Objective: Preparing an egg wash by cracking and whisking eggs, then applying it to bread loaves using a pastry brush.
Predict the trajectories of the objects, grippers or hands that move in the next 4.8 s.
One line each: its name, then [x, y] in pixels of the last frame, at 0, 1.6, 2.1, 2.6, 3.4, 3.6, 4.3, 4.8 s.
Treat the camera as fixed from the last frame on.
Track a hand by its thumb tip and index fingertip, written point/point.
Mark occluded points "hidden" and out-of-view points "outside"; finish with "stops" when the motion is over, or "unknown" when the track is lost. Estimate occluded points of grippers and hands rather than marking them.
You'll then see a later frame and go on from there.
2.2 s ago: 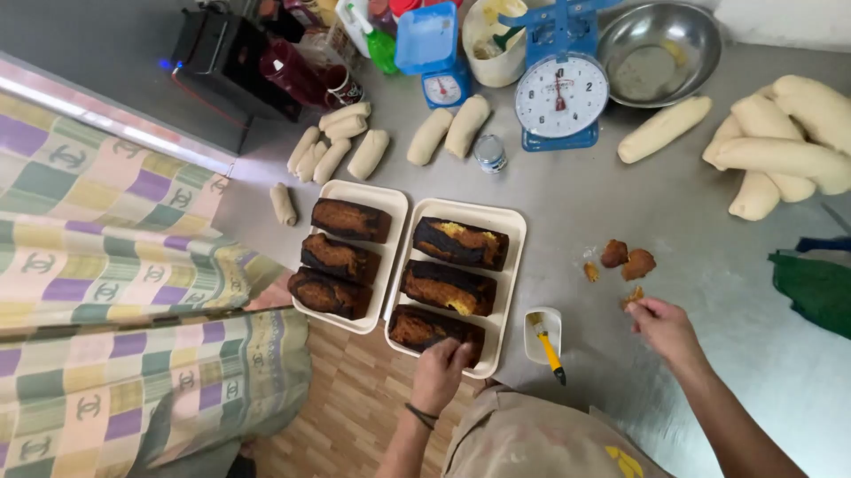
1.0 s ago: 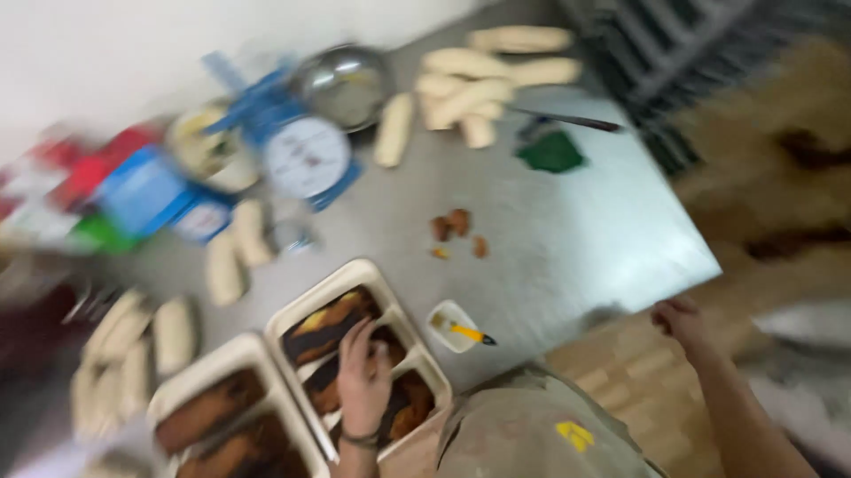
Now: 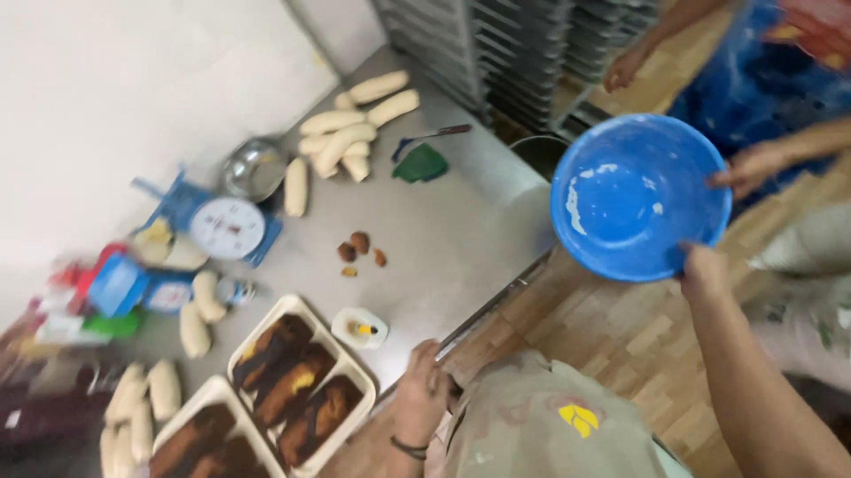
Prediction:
blue plastic basin: [640, 197] [440, 186] stops
white egg: hidden hidden hidden hidden hidden hidden [430, 43] [470, 199]
right hand: [677, 239]/[683, 238] [489, 55]/[482, 41] outside outside outside outside outside [499, 189]/[456, 161]

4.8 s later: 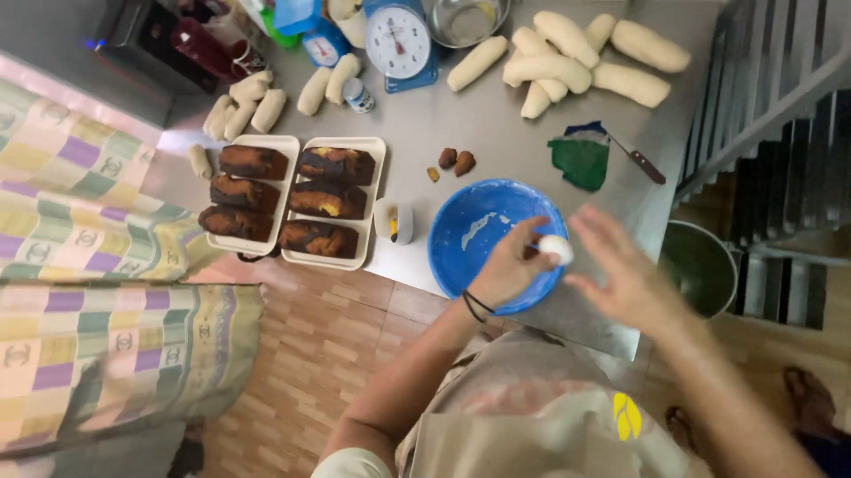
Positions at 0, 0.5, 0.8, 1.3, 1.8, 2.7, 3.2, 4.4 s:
white egg: [555, 248] [585, 344] [562, 337] [533, 324] [566, 339] [507, 263] [510, 246] [487, 242]
left hand: [558, 257]/[546, 217] [440, 248]/[419, 222] [442, 261]/[432, 244] [517, 330]/[539, 312] [500, 309]/[512, 294] [497, 259]/[517, 253] [505, 253]/[525, 235] [482, 249]/[492, 234]
right hand: [572, 279]/[570, 222] [576, 344]/[595, 332] [555, 338]/[573, 327] [553, 331]/[549, 310] [552, 338]/[573, 326] [499, 274]/[515, 247] [504, 257]/[518, 229] [485, 251]/[496, 228]

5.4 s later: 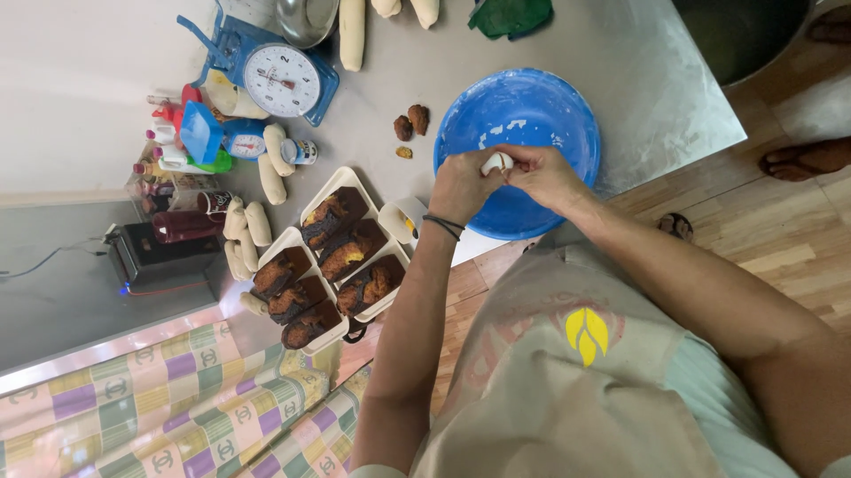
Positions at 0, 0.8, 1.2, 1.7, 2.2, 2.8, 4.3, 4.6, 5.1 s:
small eggshell half: hidden hidden [487, 158] [445, 157] [458, 184] [500, 171] [512, 165] [511, 164] [502, 164]
left hand: [496, 171]/[498, 151] [495, 167]/[494, 145] [485, 162]/[487, 146] [453, 169]/[443, 143] [465, 195]/[446, 168] [506, 182]/[490, 159] [522, 176]/[503, 150] [519, 173]/[500, 149] [511, 174]/[489, 149]
right hand: [502, 170]/[493, 139] [510, 175]/[499, 141] [515, 176]/[500, 146] [520, 181]/[501, 149] [520, 176]/[502, 143] [519, 165]/[502, 137] [519, 171]/[497, 149] [508, 171]/[485, 161] [522, 172]/[505, 148]

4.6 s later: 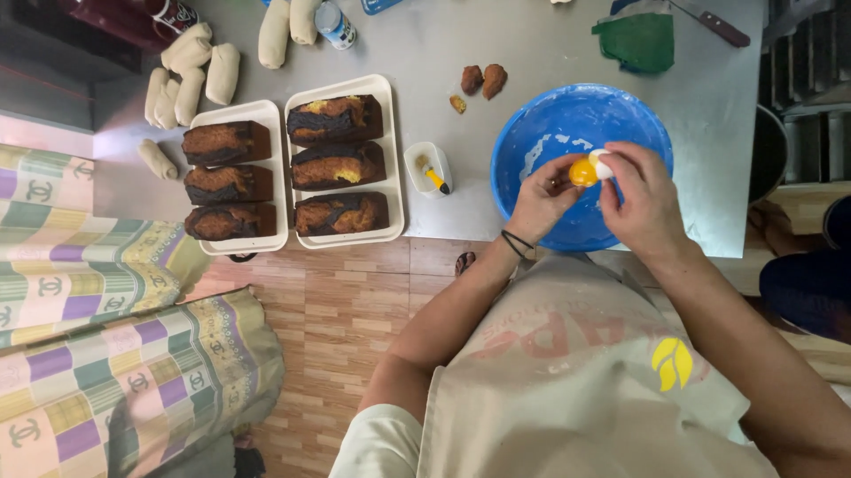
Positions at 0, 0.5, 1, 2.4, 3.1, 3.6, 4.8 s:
white egg: [601, 163] [603, 166] [604, 171] [617, 160] [622, 159] [619, 162] [422, 146]
small eggshell half: [582, 173] [581, 168] [586, 171] [572, 177] hidden hidden [500, 213]
left hand: [583, 184]/[583, 153] [580, 181]/[581, 147] [580, 183]/[589, 152] [570, 187]/[571, 159] [559, 186]/[570, 176] [562, 197]/[572, 175] [503, 223]/[502, 198]
right hand: [605, 176]/[600, 155] [599, 184]/[607, 154] [592, 186]/[608, 155] [610, 180]/[630, 147] [616, 177]/[636, 146] [614, 173]/[631, 151] [438, 158]/[423, 137]

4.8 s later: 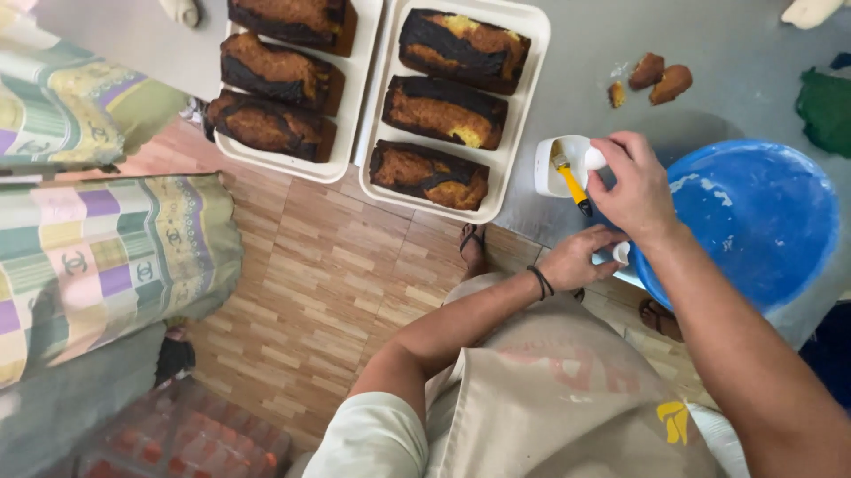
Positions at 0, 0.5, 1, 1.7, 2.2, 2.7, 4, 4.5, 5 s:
white egg: [596, 157] [692, 241] [826, 217] [840, 175] stops
small eggshell half: [621, 252] [683, 241] hidden hidden hidden hidden hidden hidden hidden
white plastic cup: [564, 166] [564, 166] [564, 166] [564, 166] [574, 145] [582, 162] [568, 186] [563, 225] [520, 296]
yellow pastry brush: [572, 182] [572, 182] [572, 182] [572, 182] [584, 162] [583, 176] [575, 193] [605, 225] [533, 309]
left hand: [621, 264]/[631, 237] [675, 253]/[678, 223] [682, 281]/[691, 251] [565, 216]/[530, 177] [583, 185]/[550, 146] [570, 191]/[561, 151] [556, 209]/[548, 177] [531, 217]/[551, 201] [501, 259]/[522, 245]
right hand: [591, 170]/[593, 141] [688, 254]/[710, 229] [811, 218]/[834, 215] [587, 231]/[594, 181] [589, 170]/[588, 160] [590, 180]/[587, 176] [578, 196]/[578, 187] [623, 227]/[635, 206] [544, 281]/[567, 280]

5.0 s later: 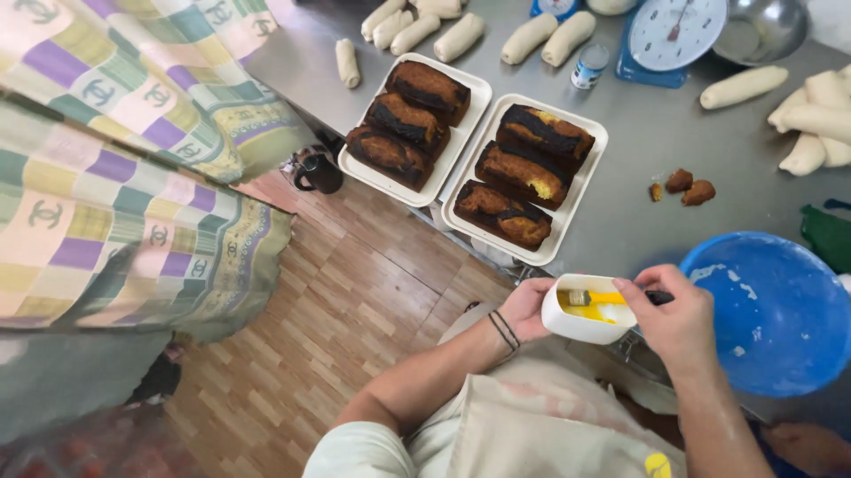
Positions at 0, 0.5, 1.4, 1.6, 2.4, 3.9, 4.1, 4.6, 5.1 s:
white plastic cup: [589, 308] [550, 354] [397, 201] [386, 199] [350, 140] [290, 21] [286, 23] [279, 26] [271, 27]
yellow pastry brush: [612, 297] [586, 353] [382, 211] [389, 192] [342, 138] [381, 108] [348, 76] [359, 101] [385, 118]
left hand: [568, 284]/[588, 276] [521, 316]/[579, 313] [409, 201]/[438, 190] [394, 196]/[424, 184] [366, 152]/[396, 143] [311, 50]/[328, 59] [310, 48]/[328, 60] [303, 53]/[323, 65] [298, 54]/[316, 63]
right hand: [619, 282]/[637, 287] [590, 353]/[582, 338] [406, 233]/[407, 224] [413, 210]/[412, 204] [368, 158]/[370, 169] [393, 132]/[406, 140] [371, 108]/[372, 108] [385, 120]/[390, 130] [413, 143]/[417, 149]

